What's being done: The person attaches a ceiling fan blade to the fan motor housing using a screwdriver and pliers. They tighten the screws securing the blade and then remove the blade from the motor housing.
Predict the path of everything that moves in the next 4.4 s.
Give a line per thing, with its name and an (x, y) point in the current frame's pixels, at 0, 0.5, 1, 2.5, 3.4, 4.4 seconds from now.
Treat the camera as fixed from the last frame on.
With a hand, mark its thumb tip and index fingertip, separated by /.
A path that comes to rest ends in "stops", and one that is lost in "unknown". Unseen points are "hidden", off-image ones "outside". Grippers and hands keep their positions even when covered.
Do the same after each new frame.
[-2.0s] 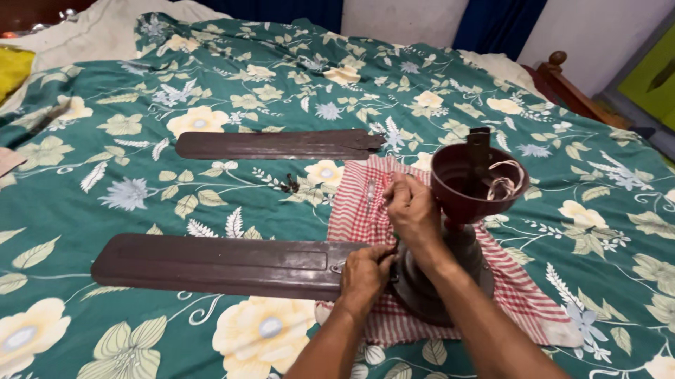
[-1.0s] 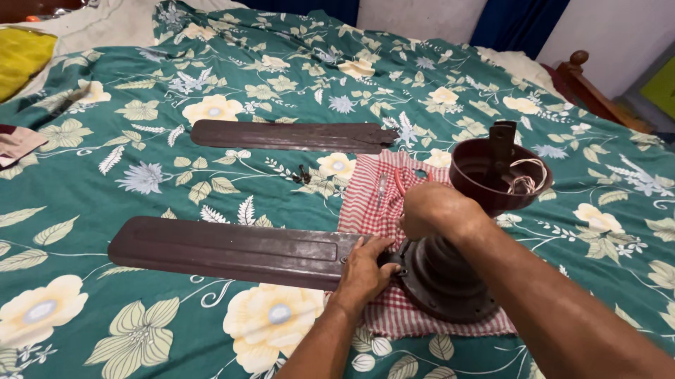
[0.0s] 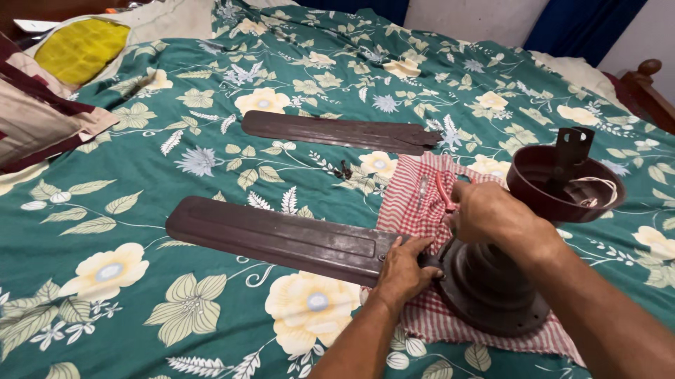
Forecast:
left hand: (440, 274)/(431, 237) (439, 273)/(432, 237) (447, 253)/(441, 246) (443, 260)/(440, 248) stops
right hand: (448, 221)/(457, 208) (470, 230)/(465, 225) (458, 220)/(455, 220) (453, 223)/(461, 220) (442, 223)/(461, 217) (461, 218)/(450, 216)

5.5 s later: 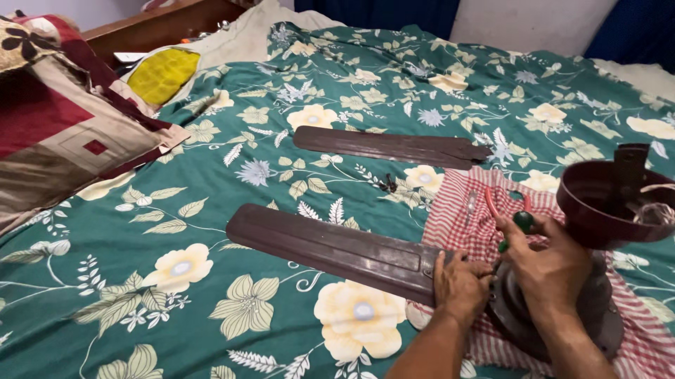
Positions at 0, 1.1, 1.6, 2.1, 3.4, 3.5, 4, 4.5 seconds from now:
green-handled screwdriver: (514, 232) (526, 237) (528, 239) (513, 233) (513, 266) (517, 271) hidden hidden
right hand: (506, 223)/(516, 220) (524, 233)/(533, 227) (512, 235)/(530, 235) (519, 232)/(533, 230) (528, 265)/(536, 277) (526, 267)/(529, 272) (532, 268)/(538, 274) (507, 271)/(519, 271)

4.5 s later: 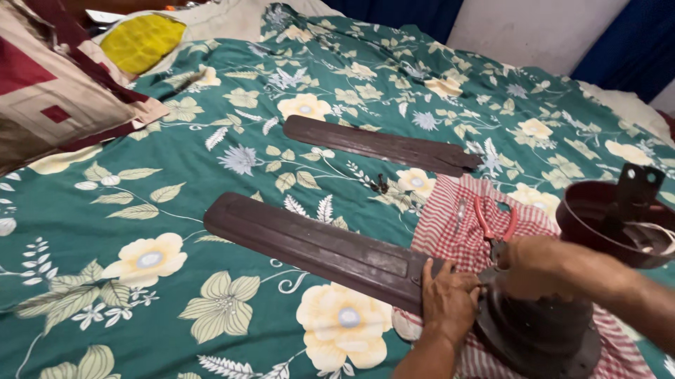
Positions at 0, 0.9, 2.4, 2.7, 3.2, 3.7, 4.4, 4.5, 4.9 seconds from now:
left hand: (479, 289)/(479, 286) (484, 290)/(483, 287) (480, 287)/(481, 286) (478, 285)/(476, 285) (478, 259)/(478, 248) (473, 250)/(480, 251) (480, 253)/(486, 266) (481, 253)/(488, 256) (488, 270)/(474, 228)
right hand: (498, 280)/(510, 281) (519, 278)/(525, 284) (496, 267)/(496, 259) (501, 263)/(513, 270) (503, 265)/(512, 269) (508, 266)/(506, 271) (513, 273)/(506, 268) (516, 275)/(511, 273) (513, 268)/(516, 269)

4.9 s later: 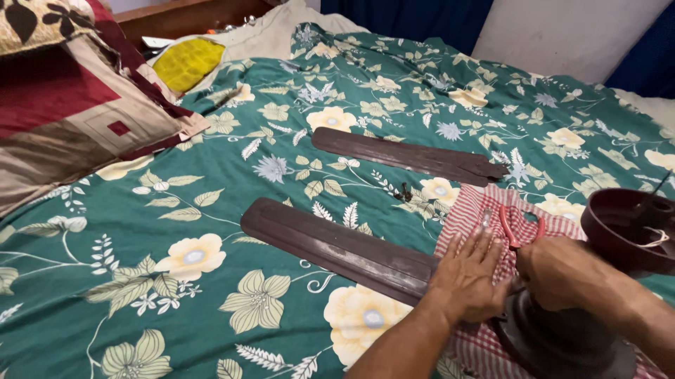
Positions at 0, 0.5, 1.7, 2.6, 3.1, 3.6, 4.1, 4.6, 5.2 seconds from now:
left hand: (512, 279)/(498, 238) (527, 332)/(503, 250) (515, 300)/(515, 290) stops
right hand: (539, 279)/(542, 280) (538, 279)/(535, 279) (548, 284)/(573, 286) (531, 265)/(540, 251) (531, 265)/(537, 249) (513, 251)/(541, 250) (526, 255)/(538, 243) (520, 255)/(538, 245) (518, 256)/(531, 249)

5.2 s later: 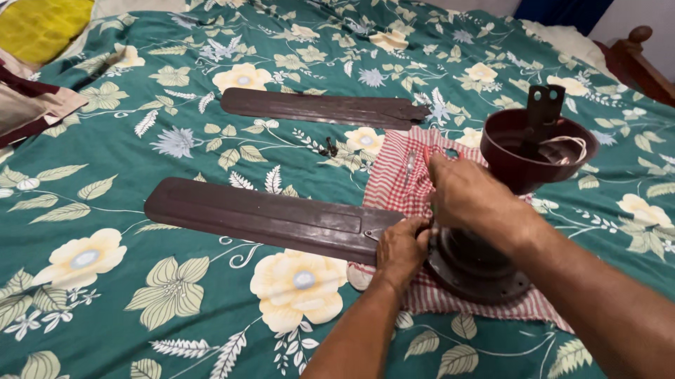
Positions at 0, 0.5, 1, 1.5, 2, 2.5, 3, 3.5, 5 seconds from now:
left hand: (431, 227)/(429, 220) (431, 225)/(431, 217) (430, 235)/(434, 216) (431, 239)/(433, 216) (431, 239)/(434, 214) (435, 250)/(431, 214) (431, 250)/(428, 216) (434, 249)/(428, 218) (429, 228)/(426, 221)
right hand: (426, 189)/(438, 180) (432, 188)/(455, 182) (434, 185)/(452, 177) (433, 187)/(448, 180) (429, 183)/(456, 185) (427, 182)/(450, 176) (427, 189)/(450, 175) (434, 182)/(457, 182) (427, 196)/(447, 186)

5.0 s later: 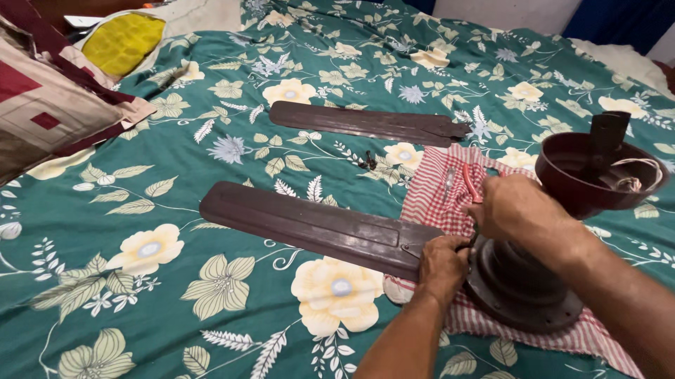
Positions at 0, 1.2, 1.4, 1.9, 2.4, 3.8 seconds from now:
right hand: (472, 214)/(494, 206) (505, 250)/(506, 243) (507, 247)/(498, 244) (508, 241)/(483, 241) (507, 245)/(480, 245) (513, 248)/(488, 248)

